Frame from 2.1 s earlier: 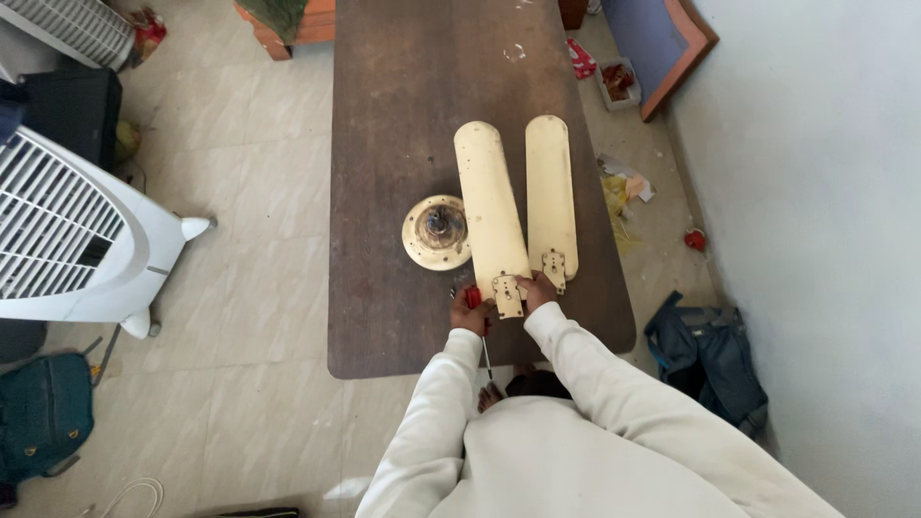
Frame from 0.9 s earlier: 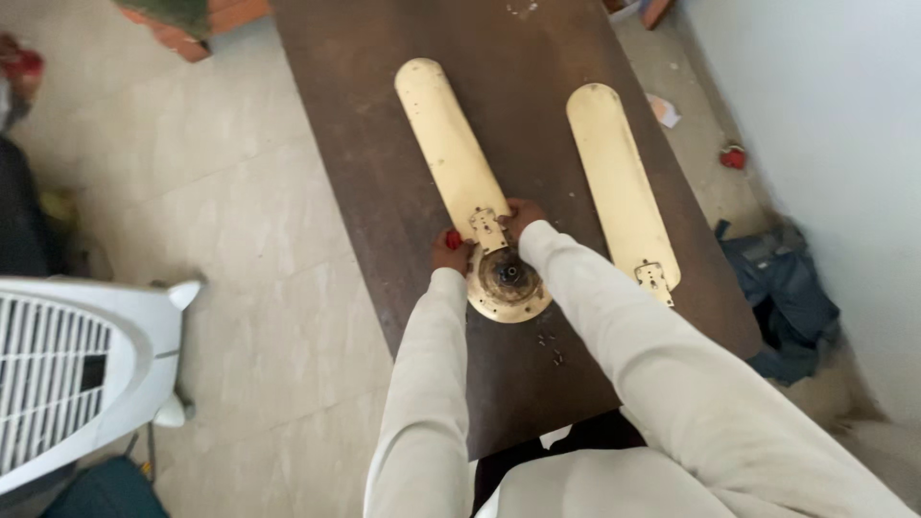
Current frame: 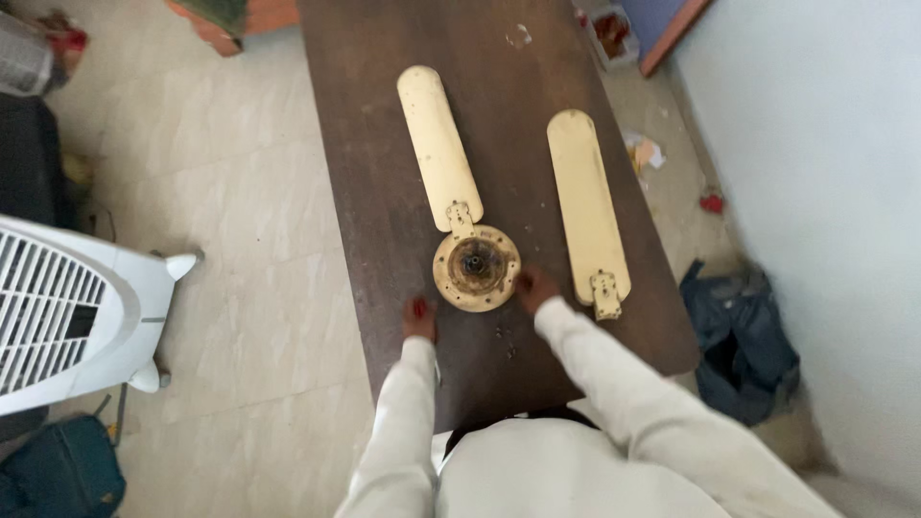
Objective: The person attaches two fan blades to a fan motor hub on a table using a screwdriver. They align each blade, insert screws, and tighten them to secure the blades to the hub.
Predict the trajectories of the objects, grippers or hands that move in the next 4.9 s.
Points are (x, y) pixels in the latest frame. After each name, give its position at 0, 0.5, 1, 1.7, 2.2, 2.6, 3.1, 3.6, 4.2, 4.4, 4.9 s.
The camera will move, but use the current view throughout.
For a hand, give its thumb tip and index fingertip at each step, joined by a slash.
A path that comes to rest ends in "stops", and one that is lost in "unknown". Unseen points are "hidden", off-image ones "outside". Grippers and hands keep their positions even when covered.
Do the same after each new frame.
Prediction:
cream fan blade: (439, 148) (439, 148) (439, 148) (439, 148) (430, 171) (431, 172) (434, 168) (437, 172) stops
red-handled screwdriver: (419, 309) (495, 359) (471, 358) (433, 263) (440, 268) stops
small metal screw: hidden hidden (512, 340) (504, 258) (485, 249) (486, 248) (480, 253) stops
left hand: (435, 296)/(421, 289) (507, 359)/(501, 340) (488, 356)/(477, 338) (450, 260)/(432, 245) (460, 269)/(435, 246) (465, 267)/(432, 240) (463, 264)/(433, 233) (465, 265)/(434, 237) (464, 272)/(444, 244) (464, 271)/(439, 241) (462, 271)/(437, 239)
right hand: (516, 281)/(518, 272) (520, 365)/(519, 346) (511, 358)/(514, 349) (501, 263)/(503, 258) (487, 244)/(486, 239) (490, 244)/(489, 239) (482, 254)/(481, 248) (484, 260)/(480, 256) (482, 269)/(479, 267) (480, 269)/(481, 265) (480, 259)/(479, 252)

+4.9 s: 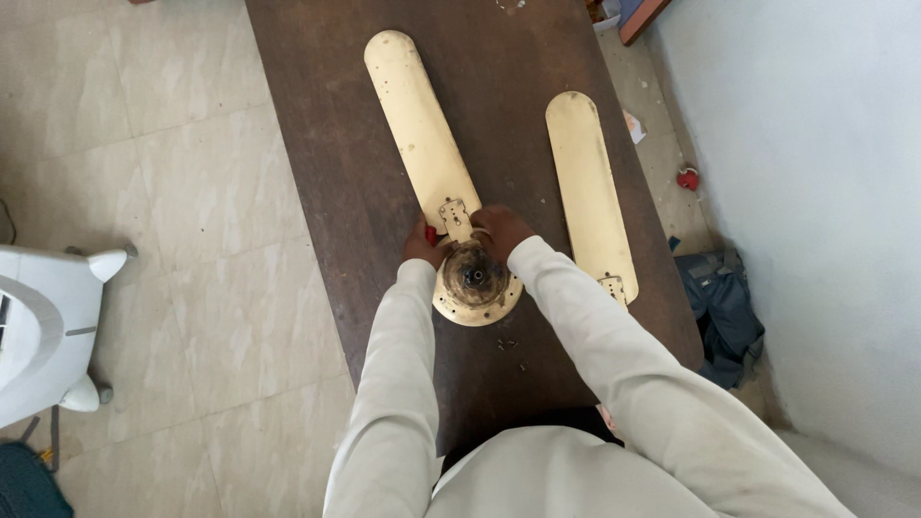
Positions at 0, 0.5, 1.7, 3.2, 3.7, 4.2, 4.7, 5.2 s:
red-handled screwdriver: (430, 236) (432, 235) (481, 186) (479, 194) (476, 209) (471, 190) (468, 201) (480, 205)
left hand: (455, 246)/(424, 209) (455, 246)/(426, 211) (493, 190)/(482, 165) (474, 194)/(457, 153) (447, 281)/(431, 252) (467, 332)/(443, 269) (473, 336)/(443, 273) (482, 354)/(442, 278)
right hand: (476, 234)/(474, 226) (467, 237)/(477, 233) (490, 206)/(487, 198) (495, 195)/(486, 167) (467, 196)/(481, 192) (466, 183)/(467, 169) (451, 193)/(474, 180) (469, 190)/(475, 175)

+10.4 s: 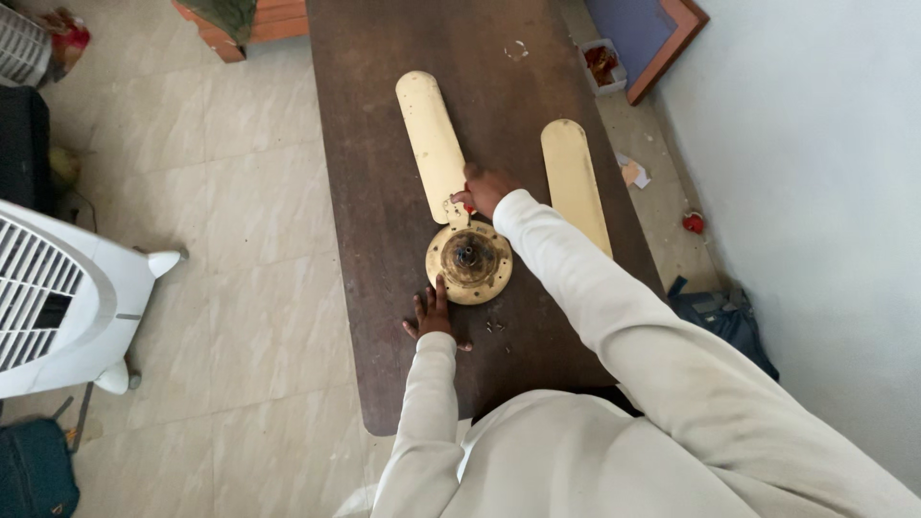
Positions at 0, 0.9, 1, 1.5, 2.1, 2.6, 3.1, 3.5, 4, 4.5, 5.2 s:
red-handled screwdriver: (469, 206) (472, 206) (473, 207) (472, 207) (474, 205) (472, 207) (474, 204) (472, 210) (474, 209) (473, 209) (541, 256)
left hand: (471, 349)/(439, 276) (472, 348)/(440, 275) (471, 348)/(440, 274) (474, 348)/(440, 275) (472, 347)/(441, 274) (472, 348)/(442, 274) (472, 349)/(441, 276) (473, 350)/(442, 277) (473, 351)/(442, 278) (472, 350)/(440, 277) (477, 335)/(464, 304)
right hand: (454, 197)/(470, 181) (454, 198)/(476, 191) (459, 193)/(474, 182) (453, 193)/(478, 192) (462, 192)/(476, 182) (466, 197)/(467, 193) (472, 196)/(468, 184) (463, 200)/(474, 189) (471, 201)/(472, 195) (465, 193)/(478, 202) (546, 265)/(541, 257)

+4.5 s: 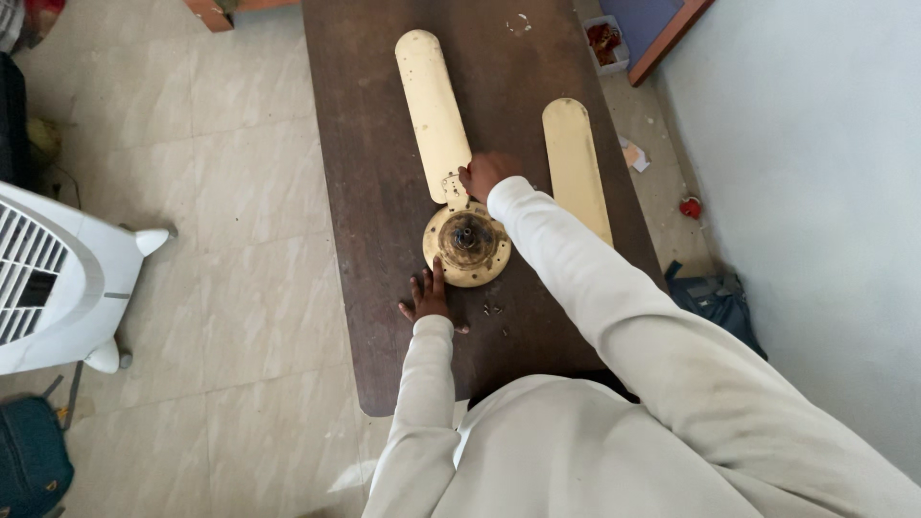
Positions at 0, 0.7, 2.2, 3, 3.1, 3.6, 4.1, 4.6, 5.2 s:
red-handled screwdriver: (471, 189) (538, 238) (513, 263) (484, 169) (477, 164) stops
small metal screw: hidden hidden (437, 201) (458, 194) stops
left hand: (466, 332)/(435, 257) (471, 317)/(459, 286) (440, 204)/(438, 200) (457, 192)/(456, 188) (458, 196)/(457, 189) (456, 190)/(460, 188) (454, 189)/(458, 178) (457, 185)/(456, 189) (452, 188)/(457, 180)
right hand: (462, 172)/(475, 182) (543, 248)/(538, 240) (523, 279)/(523, 264) (478, 182)/(487, 178) (473, 175)/(482, 169) stops

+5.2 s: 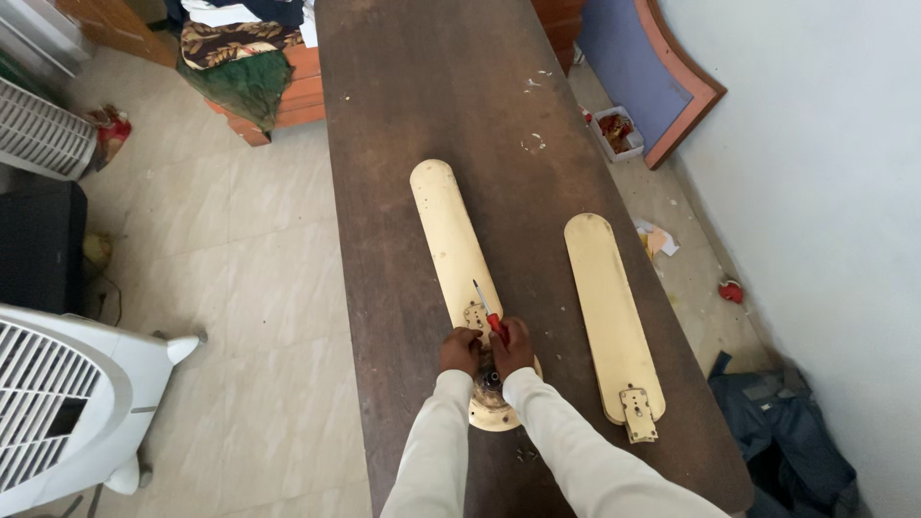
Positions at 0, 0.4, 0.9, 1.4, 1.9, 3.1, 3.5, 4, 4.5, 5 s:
red-handled screwdriver: (492, 317) (491, 317) (490, 317) (488, 318) (490, 315) (491, 325) (497, 329) (500, 361) stops
small metal screw: (481, 341) (482, 342) (481, 342) (478, 345) (480, 342) (476, 351) (472, 363) (472, 363) hidden hidden
left hand: (475, 342)/(479, 332) (481, 344)/(480, 334) (477, 342)/(478, 332) (477, 341)/(471, 338) (476, 346)/(478, 337) (474, 348)/(470, 335) (484, 393)/(469, 374) (494, 414)/(468, 376) (501, 415)/(472, 375) (501, 417)/(472, 377)
right hand: (493, 334)/(501, 325) (494, 334)/(501, 325) (492, 334)/(501, 323) (491, 336)/(500, 324) (491, 334)/(500, 324) (490, 339)/(499, 326) (509, 348)/(516, 324) (504, 369)/(504, 353) (498, 362)/(501, 348) (495, 358)/(500, 346)

